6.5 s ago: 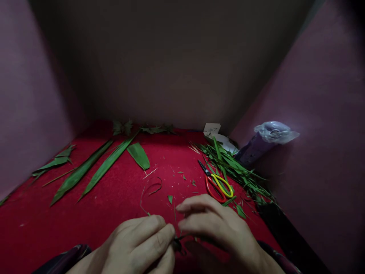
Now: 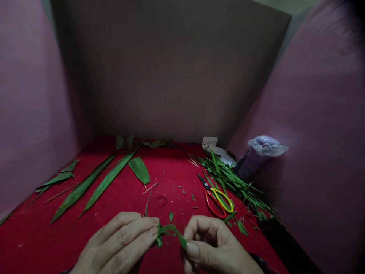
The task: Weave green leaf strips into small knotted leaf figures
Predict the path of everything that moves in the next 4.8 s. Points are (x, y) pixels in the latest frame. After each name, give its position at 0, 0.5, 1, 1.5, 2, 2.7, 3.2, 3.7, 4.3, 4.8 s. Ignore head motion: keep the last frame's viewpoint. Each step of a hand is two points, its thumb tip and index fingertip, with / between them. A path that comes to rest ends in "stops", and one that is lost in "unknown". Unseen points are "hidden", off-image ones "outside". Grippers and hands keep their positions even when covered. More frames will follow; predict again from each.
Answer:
small woven green leaf figure: (163, 234) (172, 242) (176, 248) (177, 245) (176, 243) (174, 243) (176, 243) (176, 241) (174, 243) (173, 239)
right hand: (188, 250)/(186, 249) (183, 260)/(183, 255) (181, 257)/(175, 259) (185, 254)/(179, 249) (183, 252)/(175, 252) (184, 246)/(175, 254) (189, 241)/(186, 247) (192, 257)/(187, 257) outside/(180, 271) (187, 249)/(181, 248)

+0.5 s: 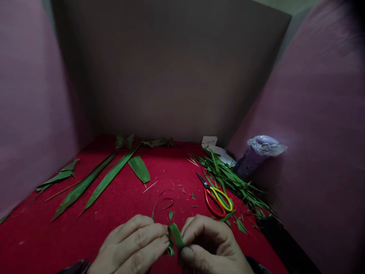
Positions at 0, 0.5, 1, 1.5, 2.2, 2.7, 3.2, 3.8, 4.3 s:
right hand: (183, 256)/(184, 252) (181, 254)/(175, 255) (185, 250)/(179, 246) (183, 248)/(175, 248) (184, 243)/(175, 251) (189, 239)/(186, 244) (191, 254)/(187, 254) outside/(180, 267) (187, 246)/(181, 245)

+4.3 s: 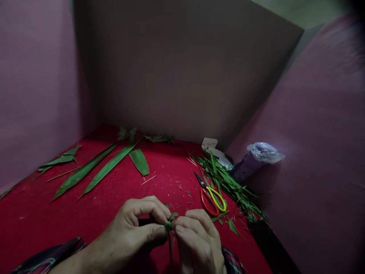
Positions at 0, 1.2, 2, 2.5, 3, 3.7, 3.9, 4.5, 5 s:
small woven green leaf figure: (170, 224) (171, 218) (170, 214) (169, 215) (169, 218) (170, 218) (168, 212) stops
left hand: (170, 230)/(169, 232) (172, 221)/(170, 226) (165, 216)/(170, 223) (162, 215)/(166, 224) (164, 217)/(170, 226) (165, 219)/(175, 217) (168, 216)/(169, 211) (168, 217)/(164, 217) (167, 220)/(168, 215)
right hand: (183, 234)/(178, 232) (172, 222)/(172, 212) (178, 221)/(172, 220) (179, 218)/(170, 224) (178, 222)/(167, 224) (181, 221)/(174, 222) (183, 219)/(175, 217) (177, 220)/(173, 224) (176, 225)/(166, 220)

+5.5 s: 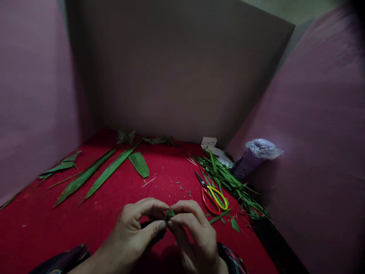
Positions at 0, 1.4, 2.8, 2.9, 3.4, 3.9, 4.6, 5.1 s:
small woven green leaf figure: (169, 215) (163, 212) (169, 226) (170, 235) (171, 235) (171, 238) (169, 241) (174, 234)
left hand: (166, 221)/(171, 217) (163, 216)/(164, 208) (159, 230)/(179, 222) (153, 238)/(176, 229) (153, 240)/(169, 231) (154, 251)/(166, 235) (147, 255)/(165, 238) (162, 238)/(173, 233)
right hand: (177, 221)/(170, 225) (180, 220)/(184, 230) (176, 230)/(170, 235) (177, 235)/(170, 243) (181, 242)/(172, 243) (178, 247)/(172, 243) (179, 243)/(169, 253) (183, 248)/(181, 235)

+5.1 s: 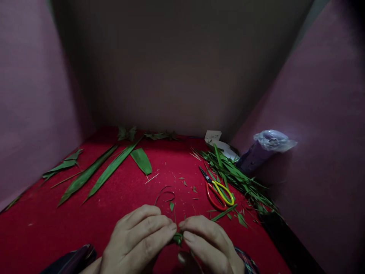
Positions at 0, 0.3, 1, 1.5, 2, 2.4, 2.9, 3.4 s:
small woven green leaf figure: (177, 238) (177, 235) (171, 220) (170, 220) (170, 221) (169, 222) (169, 220) (168, 218)
left hand: (164, 244)/(176, 236) (163, 227)/(179, 231) (168, 224)/(176, 222) (171, 219)/(173, 214) (172, 220)/(173, 214) (172, 218)/(177, 213) (170, 217)/(174, 220) (170, 214)/(171, 216)
right hand: (187, 253)/(185, 239) (185, 241)/(179, 235) (181, 229)/(174, 227) (182, 226)/(180, 235) (176, 224)/(182, 235) (175, 233)/(181, 243) (175, 231)/(181, 239) (174, 222)/(174, 228)

